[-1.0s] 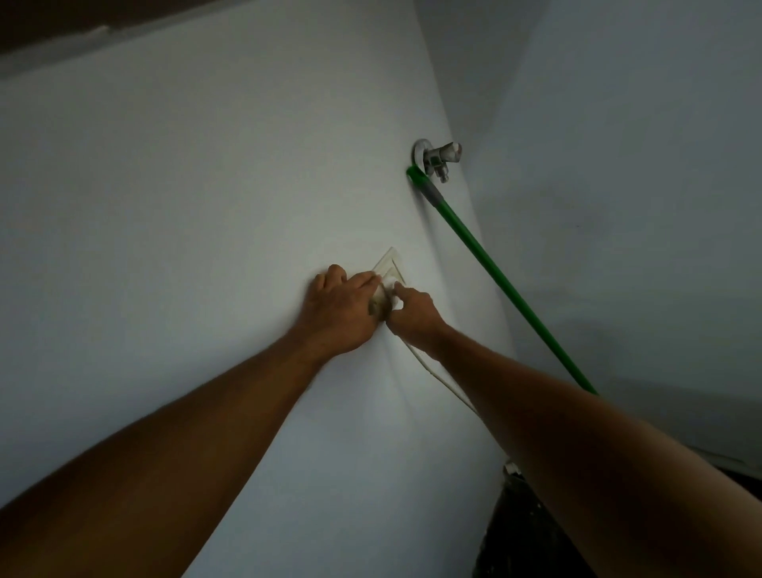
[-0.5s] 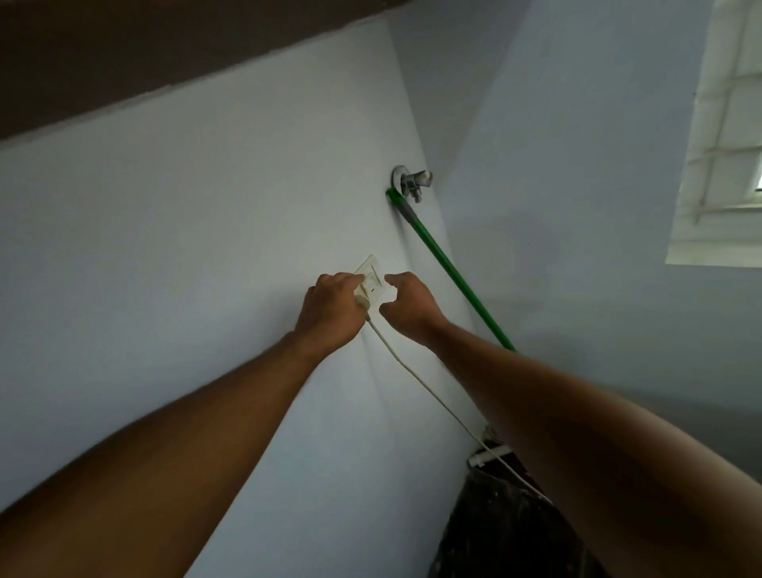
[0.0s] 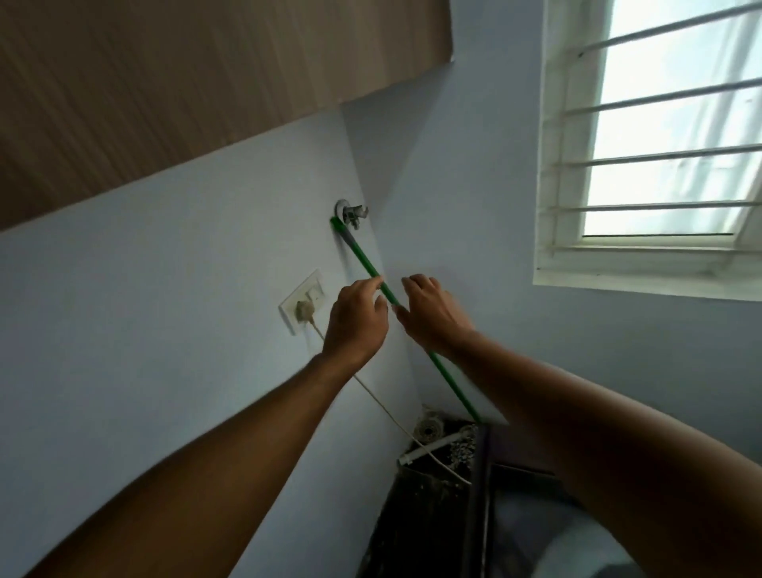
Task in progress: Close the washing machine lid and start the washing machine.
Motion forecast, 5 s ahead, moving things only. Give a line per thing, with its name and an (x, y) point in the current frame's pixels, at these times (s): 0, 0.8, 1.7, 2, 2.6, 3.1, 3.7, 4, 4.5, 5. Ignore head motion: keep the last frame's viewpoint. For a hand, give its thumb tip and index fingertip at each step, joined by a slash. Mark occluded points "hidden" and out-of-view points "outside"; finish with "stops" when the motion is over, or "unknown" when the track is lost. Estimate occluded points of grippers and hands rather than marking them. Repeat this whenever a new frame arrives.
left hand: (383, 295)/(380, 276) (573, 446)/(561, 408) outside outside outside outside outside outside outside outside
right hand: (394, 303)/(403, 278) (642, 439)/(654, 383) outside outside outside outside outside outside outside outside

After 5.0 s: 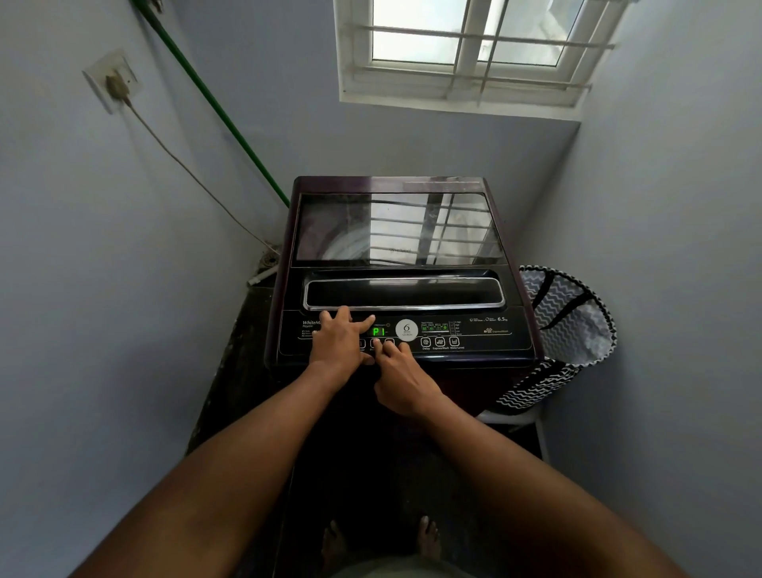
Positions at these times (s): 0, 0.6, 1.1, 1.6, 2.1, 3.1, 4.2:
left hand: (373, 358)/(371, 314) (373, 356)/(372, 314) (372, 356)/(371, 316) (373, 354)/(372, 317) (373, 355)/(371, 318) (372, 356)/(372, 317) (397, 358)/(388, 311)
right hand: (382, 380)/(382, 337) (384, 378)/(379, 338) (381, 378)/(369, 364) (383, 380)/(374, 361) (385, 383)/(376, 349) (380, 377)/(365, 360) (401, 368)/(395, 346)

